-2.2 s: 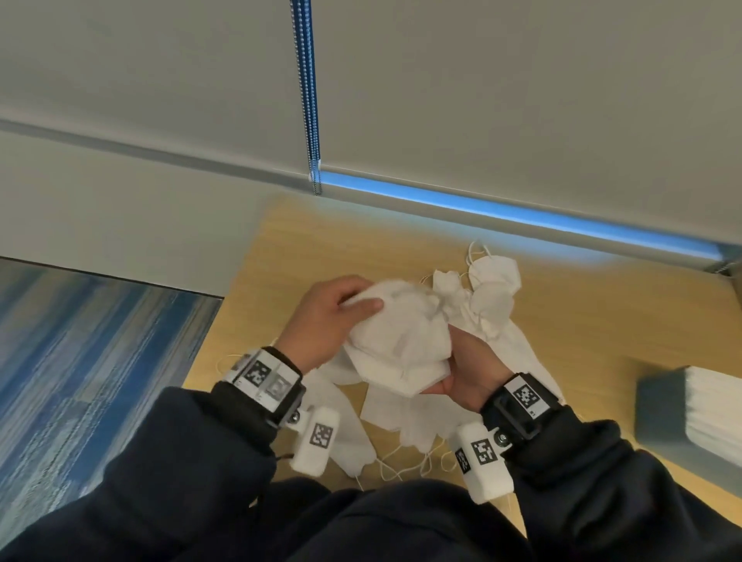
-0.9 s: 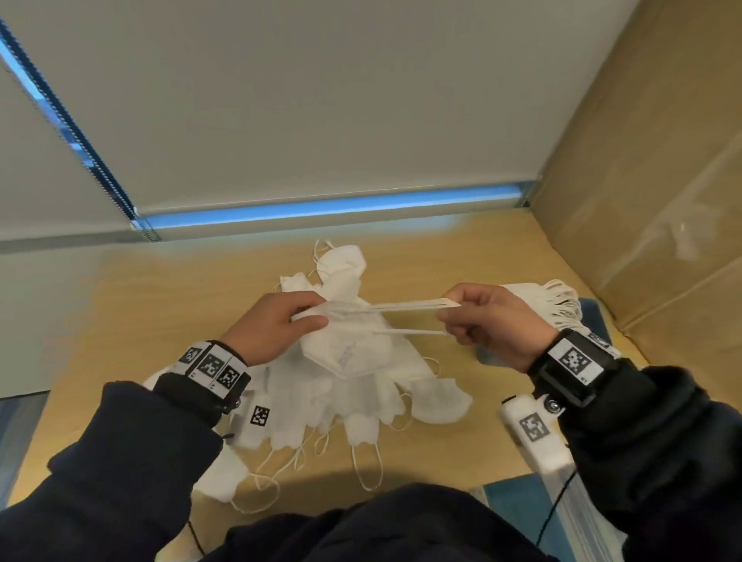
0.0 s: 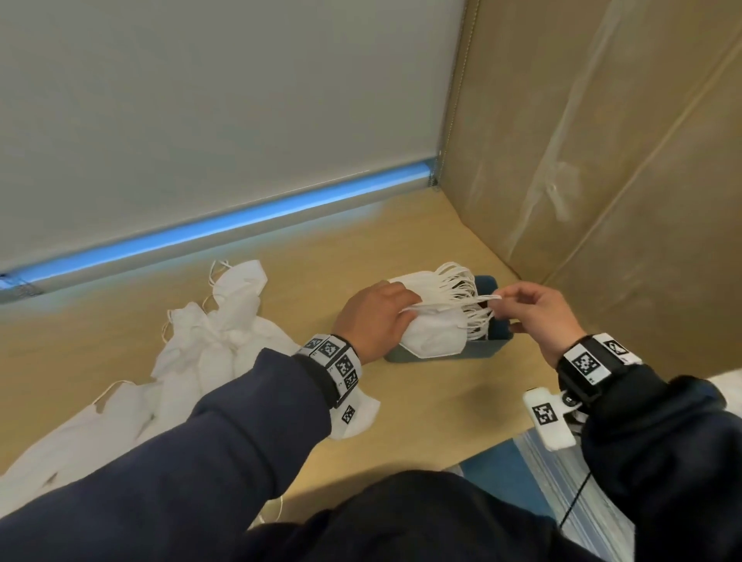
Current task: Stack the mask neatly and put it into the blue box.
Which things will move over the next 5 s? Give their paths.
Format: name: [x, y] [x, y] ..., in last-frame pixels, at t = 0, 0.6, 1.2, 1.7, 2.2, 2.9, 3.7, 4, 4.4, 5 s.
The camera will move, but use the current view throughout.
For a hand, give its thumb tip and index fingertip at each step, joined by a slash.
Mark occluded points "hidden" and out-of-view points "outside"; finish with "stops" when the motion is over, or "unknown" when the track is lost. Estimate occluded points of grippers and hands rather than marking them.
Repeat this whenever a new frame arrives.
stack of white masks: [435, 287] [435, 287] [421, 308] [395, 315] [390, 316] [395, 318] [376, 309] [378, 309] [392, 302] [392, 302]
left hand: [412, 310]/[416, 303] [418, 327]/[422, 317] [375, 306]/[374, 306] [359, 309]/[347, 310] [377, 349]/[360, 286] [417, 369]/[386, 292] [324, 282]/[340, 307] [321, 276]/[342, 301] [212, 346]/[190, 319] [57, 345]/[46, 342]
right hand: [490, 306]/[493, 300] [483, 304]/[482, 294] [435, 288]/[431, 307] [411, 273]/[398, 300] [411, 276]/[398, 304] [409, 267]/[397, 299] [398, 263]/[381, 290] [396, 262]/[387, 287] [277, 289]/[275, 281] [288, 336]/[296, 313]

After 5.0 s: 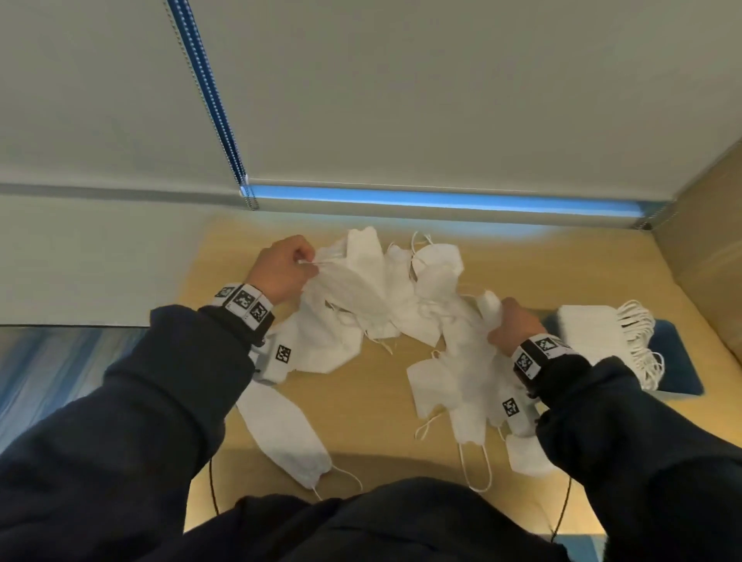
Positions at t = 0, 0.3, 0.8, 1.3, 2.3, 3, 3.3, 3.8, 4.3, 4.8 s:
white folded mask: [330, 342] [330, 342] [324, 327] [335, 311] [325, 299] [371, 369] [367, 375] [312, 370] [343, 354] [337, 348]
white folded mask: hidden hidden hidden [376, 284] [423, 333] [379, 329] [385, 335] [400, 285] [343, 302] [341, 319]
long white mask: [351, 287] [308, 284] [287, 280] stops
long white mask: [369, 257] [353, 270] stops
left hand: [314, 268]/[312, 263] [274, 274]/[262, 271] [336, 366]/[327, 306] [323, 303]/[331, 284] [306, 291]/[310, 280] [356, 369]/[370, 335] [338, 336]/[334, 307] [307, 324]/[311, 336] [331, 319]/[341, 308] [319, 337]/[331, 307]
right hand: [493, 334]/[499, 313] [455, 321]/[481, 279] [386, 337]/[405, 290] [392, 292]/[401, 299] [439, 319]/[433, 318] [385, 319]/[371, 314] [377, 329]/[370, 324] [425, 286]/[418, 273] [383, 343]/[365, 349] [343, 358]/[340, 319]

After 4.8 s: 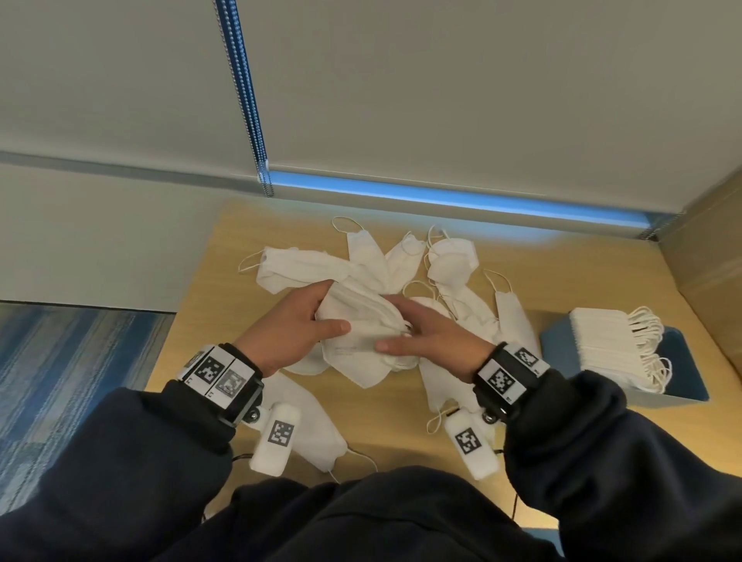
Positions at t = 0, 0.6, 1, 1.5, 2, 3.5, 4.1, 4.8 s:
white folded mask: [362, 336] [395, 351] [488, 372] [564, 407] [537, 314] [634, 374] [642, 374] [636, 381]
left hand: [346, 324]/[358, 295] [379, 334]/[388, 316] [474, 335]/[497, 317] [524, 368]/[544, 361] [509, 337]/[504, 328] [614, 370]/[610, 357] [628, 359]/[623, 349] [621, 378]/[609, 375]
right hand: [372, 346]/[366, 307] [427, 335]/[435, 345] [513, 382]/[531, 387] [632, 400]/[624, 389] [656, 383]/[662, 384] [653, 378]/[648, 372] [668, 387]/[672, 382] [680, 383]/[675, 367]

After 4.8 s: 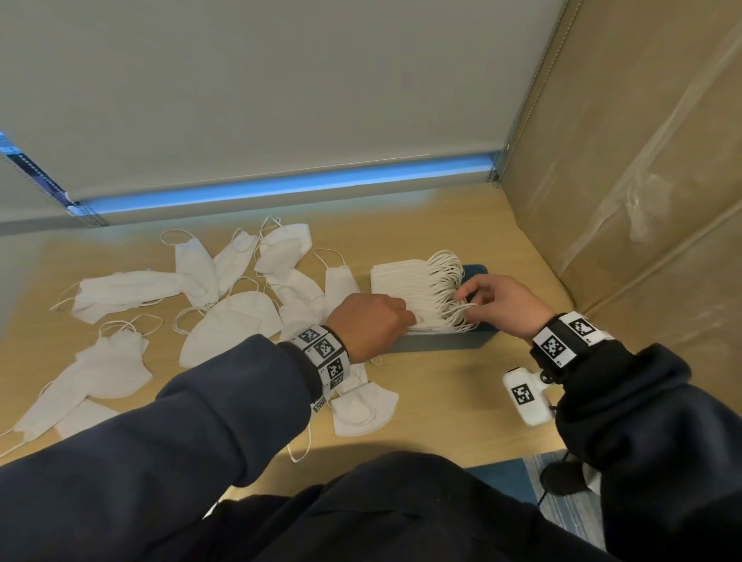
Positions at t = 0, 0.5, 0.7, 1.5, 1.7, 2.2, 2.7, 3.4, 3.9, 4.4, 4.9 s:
stack of white masks: [415, 294] [415, 294] [418, 295] [405, 299] [405, 300] [403, 300] [410, 302] [405, 301] [397, 304] [391, 306] [391, 306]
white folded mask: [230, 326] [230, 326] [230, 326] [230, 326] [230, 326] [230, 326] [230, 326] [230, 326] [230, 326] [230, 326] [213, 334]
left hand: [403, 326]/[402, 325] [389, 319]/[398, 318] [397, 315]/[398, 311] [382, 305]/[366, 309] [373, 294]/[368, 311] [374, 272]/[351, 269] [383, 336]/[394, 270] [403, 344]/[375, 262] [360, 269]/[367, 291] [238, 300]/[241, 300] [175, 359]/[167, 328]
right hand: [466, 317]/[457, 303] [445, 272]/[458, 294] [440, 274]/[445, 296] [431, 262]/[411, 287] [433, 257]/[408, 285] [439, 260]/[416, 282] [446, 262]/[418, 286] [439, 259]/[409, 284] [419, 260]/[407, 291] [399, 246]/[405, 237] [246, 314]/[257, 291]

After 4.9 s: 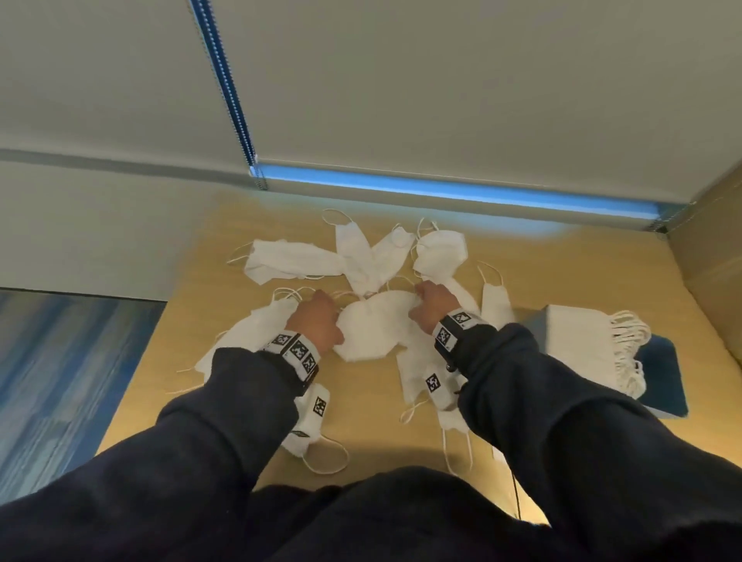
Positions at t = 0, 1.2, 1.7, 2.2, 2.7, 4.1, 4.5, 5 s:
white folded mask: [376, 324] [322, 303] [294, 313] [293, 321] [333, 332] [488, 339] [596, 333] [617, 373]
left hand: [339, 340]/[329, 306] [325, 298]/[313, 265] [285, 305]/[294, 289] [279, 318]/[284, 291] [313, 313]/[312, 325] [462, 360]/[461, 358] [527, 335]/[538, 324] [570, 354]/[566, 343]
right hand: [409, 313]/[415, 291] [368, 301]/[346, 293] [355, 318]/[361, 336] [339, 330]/[341, 334] [365, 334]/[365, 327] [605, 364]/[606, 372] [602, 383]/[587, 366] [627, 405]/[626, 392]

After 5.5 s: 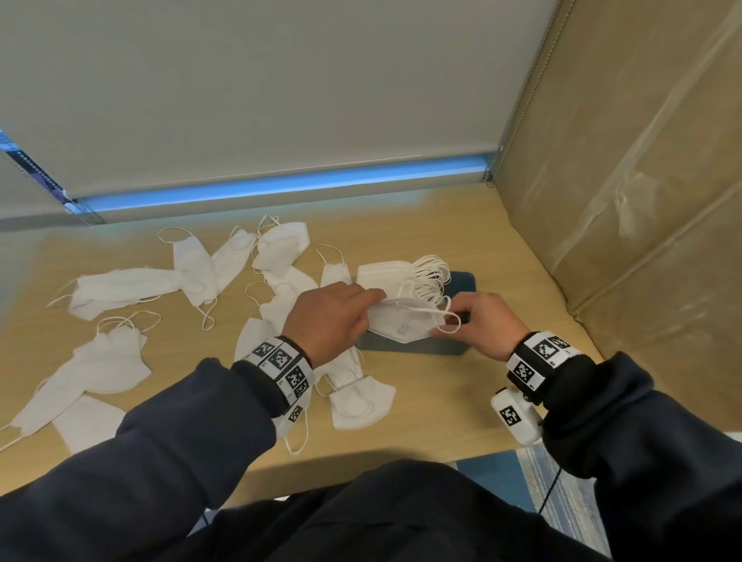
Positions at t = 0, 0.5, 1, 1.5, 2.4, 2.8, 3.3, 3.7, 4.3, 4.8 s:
stack of white masks: [400, 279] [400, 279] [400, 279] [400, 279] [400, 279] [399, 300] [398, 305] [397, 307] [406, 306] [411, 305]
white folded mask: [405, 319] [394, 304] [408, 324] [399, 328] [390, 327] hidden hidden hidden hidden hidden
left hand: [360, 314]/[377, 296] [364, 291]/[367, 274] [363, 339]/[397, 305] [354, 326]/[372, 319] [364, 313]/[352, 303] [349, 298]/[357, 310] [363, 302]/[359, 311] [357, 302]/[352, 302] [382, 333]/[390, 260] [376, 338]/[398, 263]
right hand: [432, 331]/[444, 327] [427, 313]/[437, 312] [427, 333]/[432, 283] [432, 332]/[438, 330] [410, 325]/[428, 341] [415, 274]/[418, 291] [416, 278]/[402, 303] [425, 276]/[405, 299] [436, 268]/[413, 298] [446, 258]/[414, 292]

